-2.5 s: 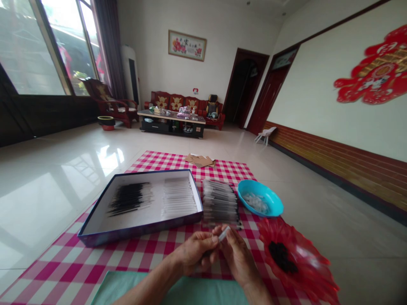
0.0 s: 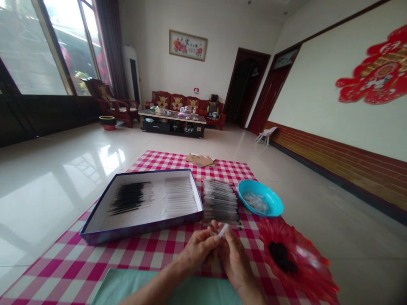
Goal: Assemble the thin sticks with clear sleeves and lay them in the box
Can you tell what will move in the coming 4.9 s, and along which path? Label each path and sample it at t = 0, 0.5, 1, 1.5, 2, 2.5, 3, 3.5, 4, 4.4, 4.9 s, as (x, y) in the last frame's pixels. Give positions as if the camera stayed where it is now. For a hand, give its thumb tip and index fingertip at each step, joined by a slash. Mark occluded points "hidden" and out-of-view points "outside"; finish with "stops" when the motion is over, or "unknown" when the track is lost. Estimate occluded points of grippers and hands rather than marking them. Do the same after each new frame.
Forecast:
clear pen barrel: (217, 239) (218, 245) (215, 238) (217, 241) (211, 239) (209, 236) (209, 235) (211, 231) (186, 208) hidden hidden
small translucent pen cap: (224, 230) (225, 237) (222, 230) (223, 235) (229, 226) (251, 197) hidden hidden hidden hidden hidden
left hand: (220, 234)/(217, 247) (221, 241)/(221, 252) (220, 237)/(217, 247) (220, 239)/(218, 251) (214, 233)/(216, 240) (213, 232)/(215, 236) (211, 235)/(215, 235) (212, 230)/(218, 230) (184, 212)/(187, 209) (190, 212)/(194, 214) (208, 224)/(210, 227)
right hand: (230, 229)/(220, 224) (230, 232)/(224, 230) (225, 230)/(220, 228) (227, 229)/(223, 227) (231, 227)/(227, 221) (253, 195)/(253, 195) (233, 213)/(230, 209) (215, 234)/(210, 232) (215, 235)/(211, 230) (216, 233)/(213, 229) (223, 234)/(219, 224)

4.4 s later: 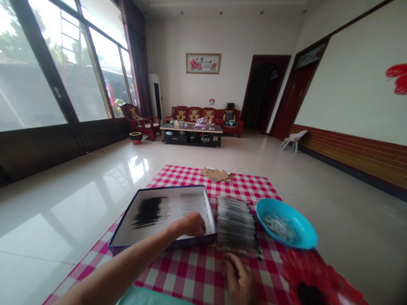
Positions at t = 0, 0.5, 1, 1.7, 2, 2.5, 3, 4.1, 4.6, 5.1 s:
clear pen barrel: (238, 252) (236, 252) (228, 253) (229, 261) (231, 262) (230, 262) (227, 270) (217, 269) (215, 266) (211, 268)
left hand: (202, 234)/(206, 235) (218, 251)/(221, 254) (223, 266)/(230, 259) (213, 266)/(218, 261) (215, 267)/(219, 262) (214, 264)/(218, 265) (227, 270)/(231, 274) (230, 270)/(231, 274) (230, 268)/(230, 271) (227, 267)/(227, 270)
right hand: (229, 262)/(226, 256) (238, 263)/(234, 250) (233, 267)/(226, 256) (251, 262)/(247, 256) (252, 264)/(247, 258) (251, 263)/(247, 258) (245, 264)/(243, 267) (242, 265)/(240, 267) (238, 267)/(235, 262) (238, 263)/(236, 264)

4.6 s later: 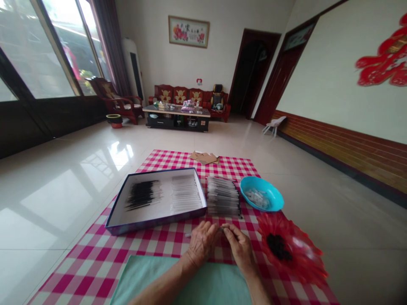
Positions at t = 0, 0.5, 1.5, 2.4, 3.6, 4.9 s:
clear pen barrel: (206, 231) (202, 233) (202, 231) (196, 234) (193, 235) (193, 236)
small black end plug: (225, 226) (222, 229) (221, 229) (217, 231) hidden hidden
small translucent pen cap: (188, 236) (186, 236) (185, 233) (178, 235) stops
left hand: (219, 231)/(218, 233) (216, 230)/(216, 232) (214, 230)/(216, 234) (208, 233)/(211, 235) (207, 230)/(209, 235) (207, 231)/(208, 237)
right hand: (226, 229)/(223, 226) (225, 227)/(223, 228) (223, 230)/(221, 225) (220, 230)/(218, 226) (215, 243)/(210, 240) (217, 242)/(212, 239)

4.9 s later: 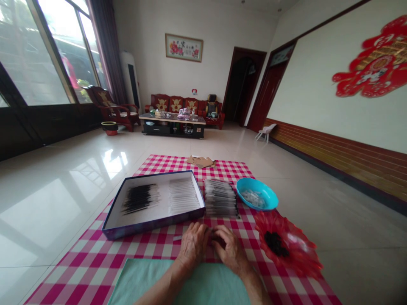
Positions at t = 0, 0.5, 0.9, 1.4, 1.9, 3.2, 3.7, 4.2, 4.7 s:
clear pen barrel: (193, 236) (193, 235) (192, 237) (191, 237) (189, 236) (191, 246) (191, 245) (176, 244) (176, 244)
small black end plug: hidden hidden hidden (228, 221) (274, 235) hidden hidden hidden hidden
small translucent pen cap: (177, 238) (177, 238) (177, 239) (179, 238) (178, 238) (175, 248) (175, 247) (159, 248) (158, 248)
left hand: (207, 231)/(208, 236) (207, 231)/(209, 235) (207, 230)/(208, 235) (207, 230)/(209, 232) (207, 230)/(208, 233) (207, 242)/(209, 245) (214, 243)/(214, 244) (198, 244)/(201, 244) (204, 239)/(203, 245)
right hand: (216, 241)/(211, 238) (217, 241)/(211, 237) (217, 241)/(212, 237) (229, 223)/(226, 221) (278, 233)/(277, 237) (217, 239)/(215, 243) (220, 239)/(219, 243) (233, 228)/(230, 229) (230, 227)/(227, 230)

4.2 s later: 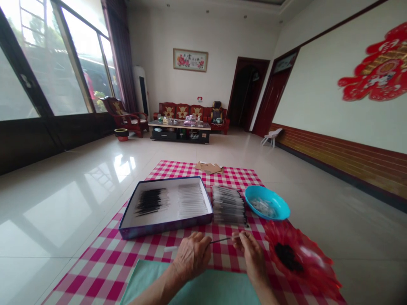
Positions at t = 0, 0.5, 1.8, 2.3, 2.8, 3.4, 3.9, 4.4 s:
clear pen barrel: (185, 246) (185, 246) (139, 196) (165, 216) (197, 239) (213, 224) (218, 227) (217, 230)
thin black ink refill: (220, 241) (225, 239) (157, 197) hidden hidden hidden hidden hidden
small translucent pen cap: (169, 249) (169, 249) (128, 197) (155, 217) (187, 241) (201, 222) (225, 224) (223, 228)
left hand: (206, 247)/(209, 248) (212, 242)/(211, 248) (165, 195)/(164, 195) unknown
right hand: (241, 232)/(237, 234) (237, 232)/(234, 235) (233, 237)/(230, 234) (232, 227)/(227, 227) (218, 232)/(216, 228) (231, 226)/(231, 224) (232, 225)/(224, 222) (225, 226)/(223, 225)

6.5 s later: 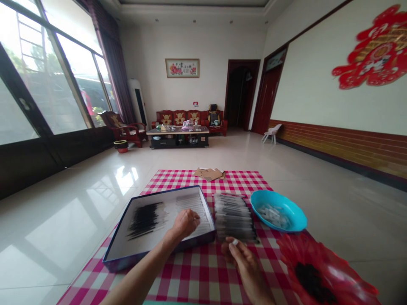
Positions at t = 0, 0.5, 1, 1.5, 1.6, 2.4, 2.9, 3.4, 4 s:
clear pen barrel: (195, 219) (201, 229) hidden hidden hidden hidden hidden hidden hidden
small translucent pen cap: (235, 242) (235, 242) (235, 241) (262, 207) (267, 208) hidden hidden hidden hidden
clear pen with black refill: hidden hidden hidden (236, 240) (236, 240) (233, 245) (233, 246) (231, 254) (215, 257)
left hand: (197, 219)/(200, 220) (201, 229)/(205, 229) (203, 222)/(203, 225) (233, 269)/(233, 275) (231, 266)/(232, 272) (230, 263)/(232, 270) (226, 252)/(230, 250) (226, 258)/(231, 261) (226, 258)/(232, 254)
right hand: (232, 244)/(227, 239) (231, 244)/(227, 240) (232, 243)/(228, 236) (259, 207)/(259, 213) (268, 206)/(267, 210) (247, 247)/(240, 245) (245, 253)/(237, 253) (240, 252)/(238, 247) (232, 248)/(235, 255)

